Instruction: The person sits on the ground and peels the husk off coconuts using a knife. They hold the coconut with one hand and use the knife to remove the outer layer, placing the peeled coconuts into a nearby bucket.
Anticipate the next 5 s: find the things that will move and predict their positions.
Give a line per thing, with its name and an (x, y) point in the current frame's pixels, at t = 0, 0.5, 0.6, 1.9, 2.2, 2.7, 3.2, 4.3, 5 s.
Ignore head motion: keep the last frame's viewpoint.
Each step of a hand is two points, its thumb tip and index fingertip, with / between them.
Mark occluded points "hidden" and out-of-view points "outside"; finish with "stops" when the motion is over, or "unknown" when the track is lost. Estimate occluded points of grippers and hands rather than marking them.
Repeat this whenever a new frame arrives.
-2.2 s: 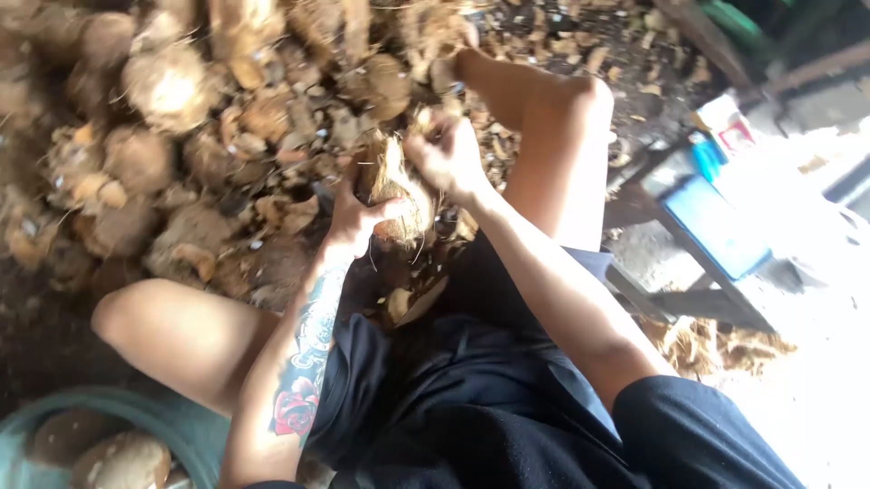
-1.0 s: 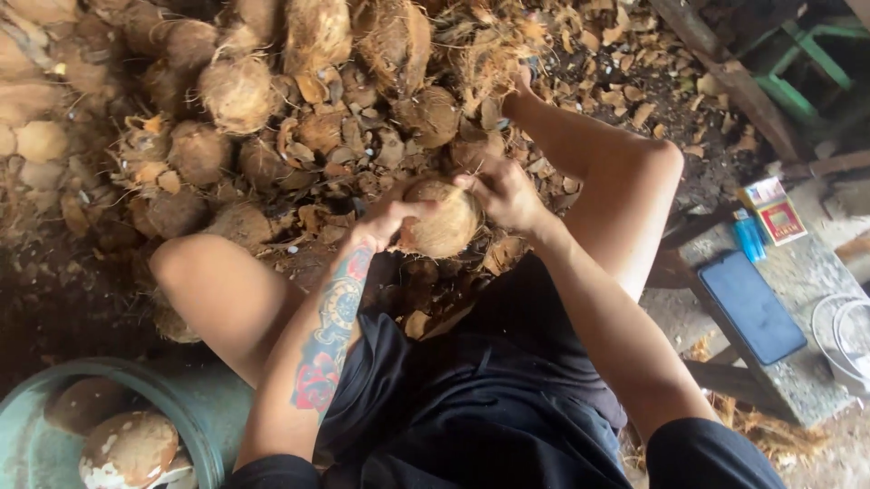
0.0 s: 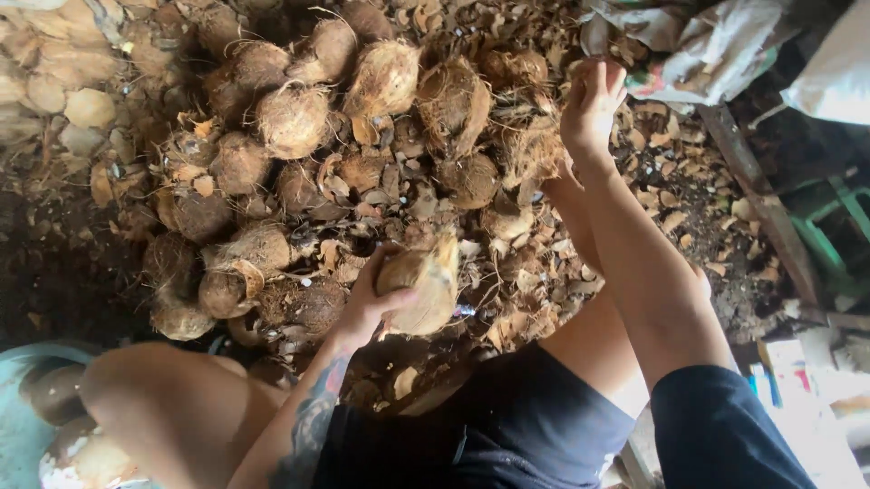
brown fibrous coconut: (420, 285) (369, 314) (361, 322) (364, 317) (358, 311) (342, 344) (344, 352) (317, 345) (308, 341)
pale strip of coconut husk: hidden hidden hidden hidden hidden (329, 275) (420, 204) (399, 221) (401, 226)
left hand: (415, 298)/(409, 257) (368, 321)/(355, 292) (358, 327)/(341, 299) (375, 340)/(333, 294) (365, 338)/(315, 291) (366, 352)/(324, 301) (352, 364)/(324, 311) (312, 352)/(292, 309) (256, 348)/(290, 308)
right hand: (583, 88)/(576, 75) (507, 128)/(518, 101) (502, 126)/(513, 88) (388, 261)/(386, 275) (385, 243)/(380, 260) (335, 296)/(334, 314) (411, 228)/(407, 255) (393, 260)/(397, 260) (386, 264)/(388, 267)

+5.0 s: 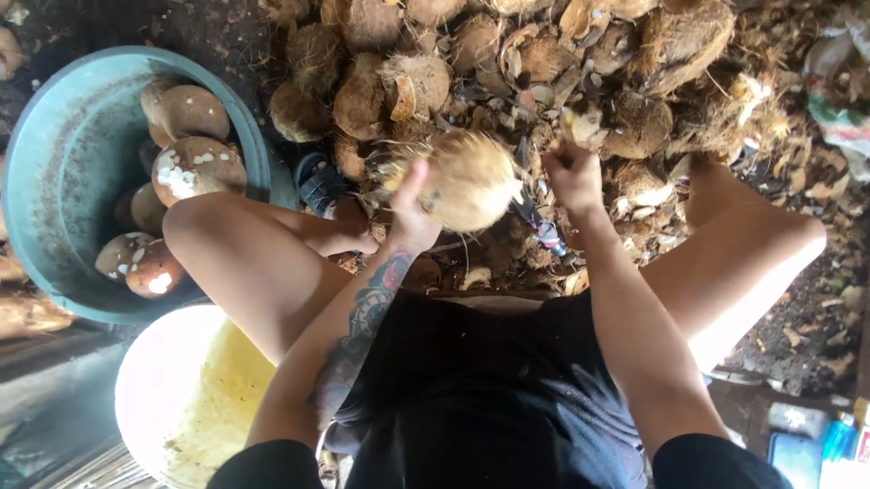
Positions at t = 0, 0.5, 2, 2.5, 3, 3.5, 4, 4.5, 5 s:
brown fibrous coconut: (465, 181) (472, 192) (452, 183) (452, 181) (459, 179) (448, 168) (450, 167) (455, 181) (461, 183)
pale strip of coconut husk: (580, 129) (545, 146) (542, 113) (603, 98) (519, 114) (510, 116) (567, 124) (546, 140) (827, 77)
left hand: (421, 160)/(462, 141) (421, 152)/(456, 147) (433, 149)/(428, 152) (437, 129)/(422, 155) (433, 148)/(413, 163) (416, 151)/(422, 167) (425, 148)/(416, 166) (433, 157)/(421, 167) (450, 160)/(418, 158)
right hand: (540, 160)/(539, 164) (509, 161)/(511, 163) (520, 144)/(512, 154) (573, 126)/(567, 131) (489, 144)/(483, 139) (468, 172)/(474, 151) (523, 152)/(527, 157) (527, 170)/(523, 174) (782, 113)/(844, 102)

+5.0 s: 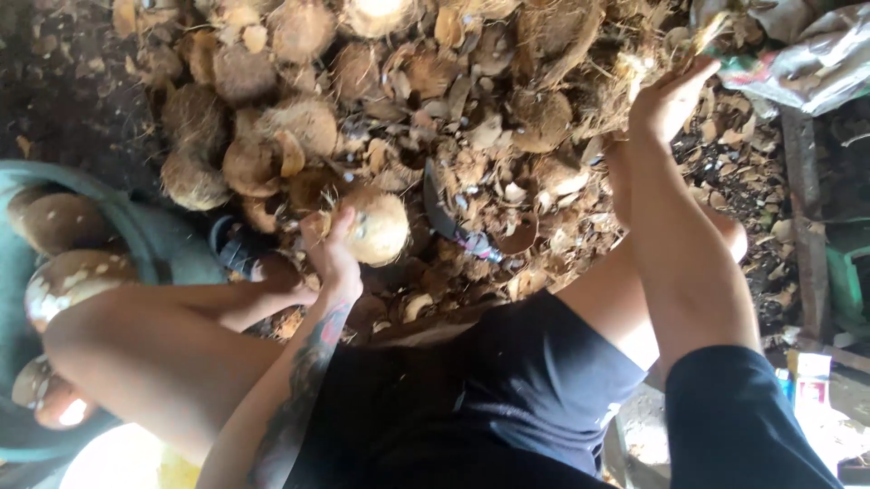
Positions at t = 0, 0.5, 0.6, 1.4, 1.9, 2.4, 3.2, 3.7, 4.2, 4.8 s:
brown fibrous coconut: (371, 225) (386, 220) (388, 217) (394, 222) (411, 243) (395, 242) (397, 254) (375, 232) (397, 215) (396, 225)
pale strip of coconut husk: (704, 37) (646, 63) (646, 63) (646, 63) (646, 63) (646, 63) (646, 63) hidden hidden hidden
left hand: (349, 209)/(323, 209) (354, 196)/(370, 196) (355, 187)/(363, 173) (419, 239)/(376, 185) (435, 267)/(405, 200) (416, 267)/(376, 201) (420, 272)/(382, 222) (397, 245)/(345, 211) (418, 238)/(374, 191) (432, 252)/(386, 198)
right hand: (672, 78)/(723, 59) (581, 85)/(592, 63) (522, 111)/(523, 93) (432, 186)/(429, 175) (423, 186)/(417, 176) (486, 131)/(487, 123) (539, 112)/(532, 123) (659, 76)/(665, 63) (577, 96)/(598, 94) (406, 218)/(401, 204)

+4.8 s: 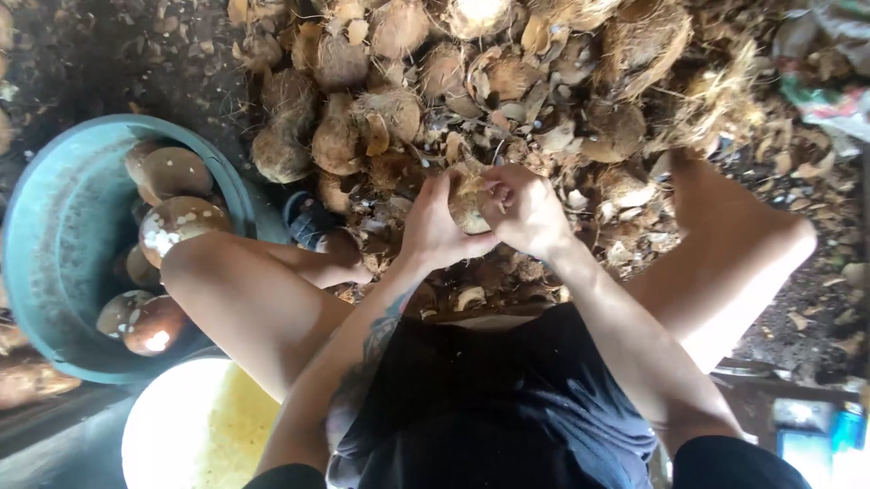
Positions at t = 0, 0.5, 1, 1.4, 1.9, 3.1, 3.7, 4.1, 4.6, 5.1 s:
brown fibrous coconut: (472, 204) (488, 211) (485, 205) (465, 238) (458, 233) (474, 237) (473, 242) (475, 232) (462, 233) (493, 217)
small tuft of coconut fiber: hidden hidden hidden hidden hidden (469, 170) (495, 155) (501, 132) (504, 156) (573, 127)
left hand: (502, 234)/(464, 178) (512, 247)/(485, 192) (505, 228)/(473, 171) (486, 262)/(469, 206) (486, 236)/(465, 202) (491, 274)/(453, 212) (476, 209)/(478, 200) (478, 210)/(481, 187) (459, 191)/(459, 187) (480, 198)/(480, 170)
right hand: (483, 197)/(480, 183) (501, 185)/(504, 181) (494, 160)/(492, 163) (458, 199)/(468, 209) (456, 187)/(468, 199) (452, 201)/(457, 215) (480, 171)/(487, 197) (476, 151)/(484, 166) (468, 171)/(455, 195) (572, 127)/(550, 134)

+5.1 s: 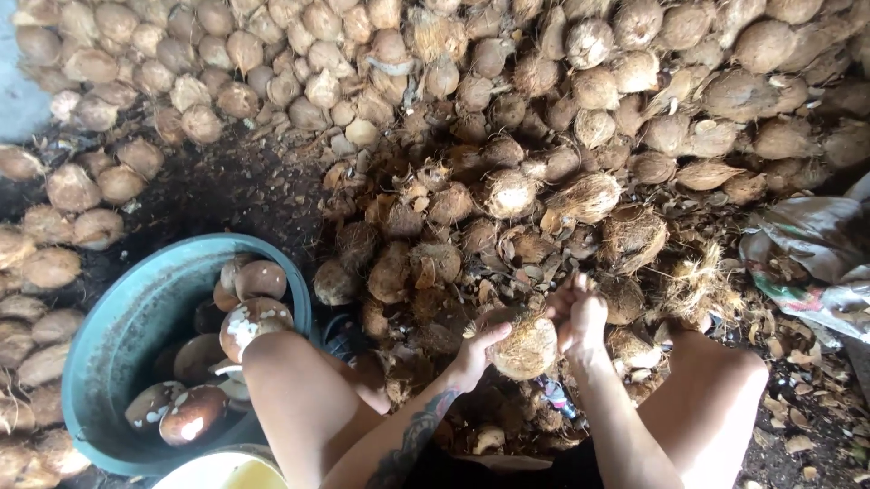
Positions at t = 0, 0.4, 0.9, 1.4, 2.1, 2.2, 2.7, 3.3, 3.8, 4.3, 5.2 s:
brown fibrous coconut: (523, 345) (491, 349) (471, 341) (492, 343) (491, 343) (493, 343) (480, 339) (489, 338) (492, 337) (483, 346) (480, 345)
small tuft of coconut fiber: (587, 283) (714, 275) (497, 286) (571, 297) hidden hidden hidden hidden hidden hidden hidden
left hand: (515, 326)/(512, 307) (475, 330)/(493, 312) (460, 311)/(439, 317) (490, 330)/(479, 314) (498, 331)/(480, 312) (499, 329)/(479, 314) (479, 319)/(460, 313) (496, 331)/(479, 308) (511, 363)/(479, 304) (508, 368)/(477, 319) (505, 353)/(469, 319)
right hand: (587, 282)/(569, 286) (689, 274)/(670, 287) (471, 338)/(476, 317) (530, 306)/(530, 303) (520, 305)/(514, 318) (515, 292)/(509, 308) (502, 316)/(506, 315) (512, 324)/(507, 311) (499, 307)/(491, 307) (491, 333)/(488, 322) (563, 296)/(555, 288)

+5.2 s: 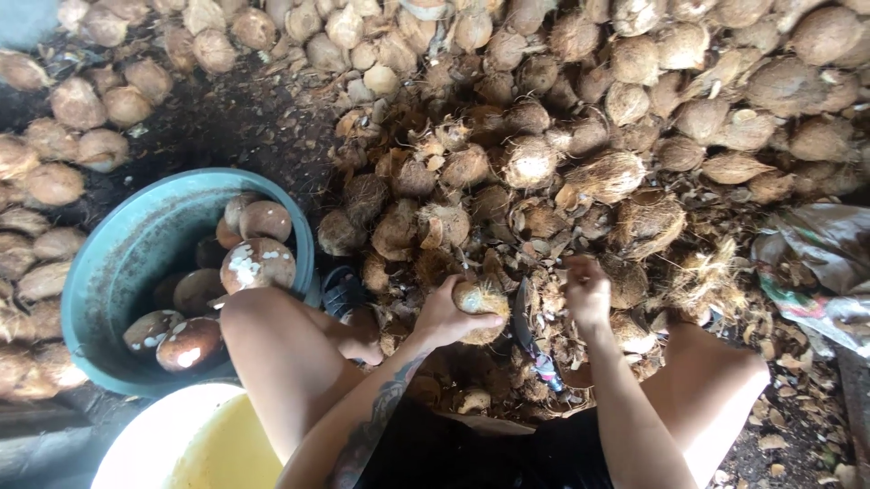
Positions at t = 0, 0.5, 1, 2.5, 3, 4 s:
brown fibrous coconut: (480, 311) (477, 315) (477, 300) (507, 310) (497, 306) (488, 299)
left hand: (504, 322)/(472, 284) (502, 325)/(472, 288) (496, 307)/(473, 270) (526, 326)/(502, 281) (519, 318)/(495, 277) (489, 284)/(480, 264)
right hand: (569, 274)/(562, 264) (471, 287)/(473, 289) (633, 258)/(629, 251) (534, 288)/(532, 291) (514, 287)/(516, 290) (534, 284)/(539, 287)

